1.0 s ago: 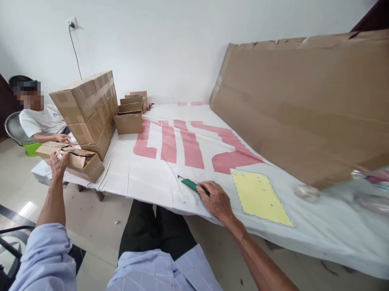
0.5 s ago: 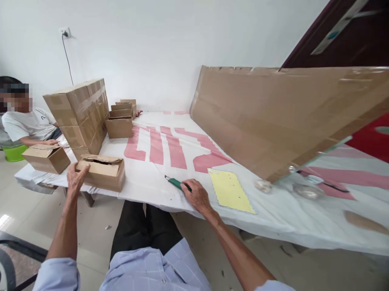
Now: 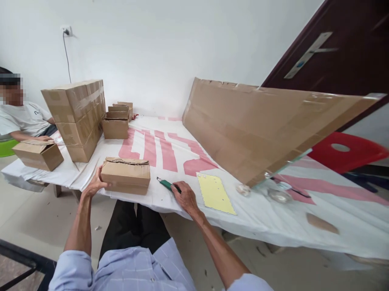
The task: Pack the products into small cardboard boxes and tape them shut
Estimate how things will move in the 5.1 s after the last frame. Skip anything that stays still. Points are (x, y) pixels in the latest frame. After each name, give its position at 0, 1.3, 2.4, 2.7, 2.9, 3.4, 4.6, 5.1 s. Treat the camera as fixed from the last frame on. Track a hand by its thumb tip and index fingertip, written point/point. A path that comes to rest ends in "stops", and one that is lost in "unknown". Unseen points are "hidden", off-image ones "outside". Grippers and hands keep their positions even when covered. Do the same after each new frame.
small cardboard box with torn flaps: (126, 175) (142, 179) (136, 178) (126, 175) (129, 178) (130, 180) stops
green utility knife: (168, 185) (176, 189) (176, 186) stops
small white sticker: hidden (116, 185) (116, 185) (116, 185) (116, 182) (115, 175) stops
left hand: (111, 183)/(107, 165) (131, 197)/(119, 171) (128, 193)/(114, 171) (137, 193)/(122, 171) (138, 193)/(124, 170) stops
right hand: (171, 184)/(170, 186) (170, 186)/(171, 188) (163, 176)/(157, 168) (127, 180)/(122, 180) (127, 179)/(124, 177) stops

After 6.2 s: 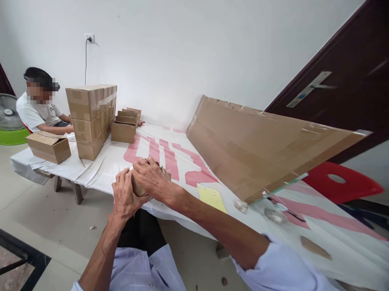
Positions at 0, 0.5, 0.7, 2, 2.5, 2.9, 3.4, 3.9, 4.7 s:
small cardboard box with torn flaps: (139, 181) (139, 181) (148, 177) hidden hidden (152, 168) (156, 176) (151, 180) (145, 186)
small white sticker: (132, 168) (132, 168) (157, 170) hidden hidden hidden hidden hidden hidden
right hand: (138, 179)/(135, 178) (138, 176)/(135, 176) (156, 164)/(151, 169) (219, 182)/(218, 185) (208, 180)/(210, 177) (217, 176)/(210, 175) (166, 177)/(160, 174) (164, 193)/(162, 194) (148, 194)/(148, 193)

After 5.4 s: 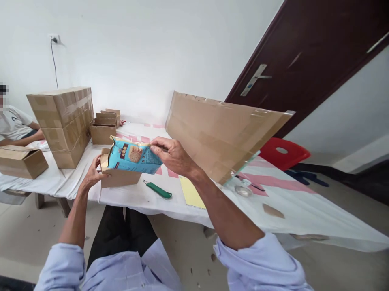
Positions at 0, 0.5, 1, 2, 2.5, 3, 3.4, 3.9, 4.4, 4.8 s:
small cardboard box with torn flaps: (119, 173) (122, 156) (122, 156) (122, 156) (122, 156) (122, 156) (122, 156) (122, 156) (126, 152) (129, 151)
blue snack packet: (134, 156) (133, 179) (118, 162) (123, 173) (119, 155) (121, 155) (123, 162) (97, 167) (89, 137) (107, 135)
left hand: (111, 176)/(103, 155) (103, 176)/(99, 168) (108, 170)/(106, 166) (108, 178)/(107, 175) (101, 160)/(100, 157) (109, 158)/(107, 155) (111, 165)/(109, 161) (89, 172)/(85, 169) (85, 141)/(78, 141) (104, 133)/(98, 130)
right hand: (150, 148)/(150, 155) (143, 168)/(143, 173) (144, 165)/(137, 159) (139, 177)/(137, 176) (140, 159)/(135, 157) (136, 157)/(135, 159) (137, 165)/(135, 165) (136, 163)/(142, 152) (136, 164)/(136, 162) (140, 169)/(141, 169)

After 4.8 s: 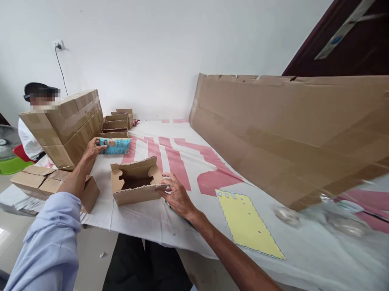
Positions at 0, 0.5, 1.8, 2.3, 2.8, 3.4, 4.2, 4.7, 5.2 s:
small cardboard box with torn flaps: (137, 181) (123, 165) hidden (115, 145) stops
small taped cardboard box: (76, 192) (76, 192) (76, 192) (76, 192) (78, 194) (134, 211) (142, 217) (147, 219) (139, 238)
green utility knife: hidden hidden (183, 211) (187, 218) (185, 216) (186, 215) hidden hidden hidden
left hand: (109, 145)/(103, 141) (118, 186)/(119, 187) unknown
right hand: (157, 189)/(159, 189) (136, 170)/(136, 167) (190, 219)/(185, 212) (194, 223)/(191, 217) (190, 220)/(187, 213) (191, 219)/(189, 212) (176, 215)/(173, 205) (187, 216)/(181, 205) (158, 238)/(146, 231)

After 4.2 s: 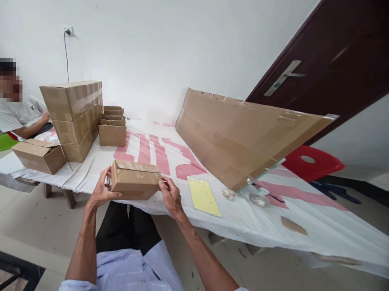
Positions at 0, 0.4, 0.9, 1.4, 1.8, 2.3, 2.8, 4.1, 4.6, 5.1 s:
small taped cardboard box: (136, 180) (140, 181) (138, 181) (140, 182) (141, 181) (142, 180) (142, 179) (130, 173) (129, 176) (128, 179)
left hand: (121, 193)/(111, 166) (128, 199)/(120, 170) (142, 201)/(132, 171) (148, 203)/(138, 173) (148, 202)/(138, 173) (147, 201)/(139, 173) (146, 200)/(138, 173) (117, 185)/(109, 165) unknown
right hand: (160, 181)/(158, 177) (168, 182)/(164, 179) (151, 179)/(143, 177) (144, 182)/(141, 184) (144, 182)/(142, 187) (143, 186)/(143, 188) (142, 184)/(141, 189) (210, 176)/(210, 179) (207, 178)/(208, 181) (208, 170)/(204, 171)

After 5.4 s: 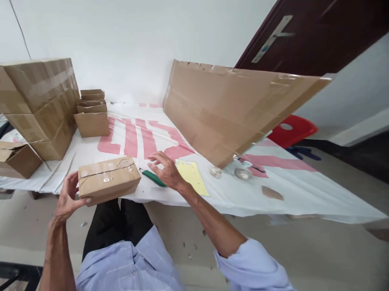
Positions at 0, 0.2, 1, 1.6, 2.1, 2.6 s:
small taped cardboard box: (108, 180) (110, 181) (113, 192) (113, 189) (109, 240) (112, 193)
green utility knife: (153, 177) (153, 177) (153, 177) (157, 160) (143, 160) (157, 173)
left hand: (92, 197)/(79, 173) (92, 198)/(82, 176) (91, 202)/(90, 189) (94, 208)/(90, 177) (98, 212)/(104, 185) (90, 184)/(91, 186)
right hand: (150, 163)/(147, 159) (133, 171)/(129, 160) (139, 180)/(136, 170) (157, 167)/(154, 168) (137, 168)/(137, 168) (156, 178)/(155, 173)

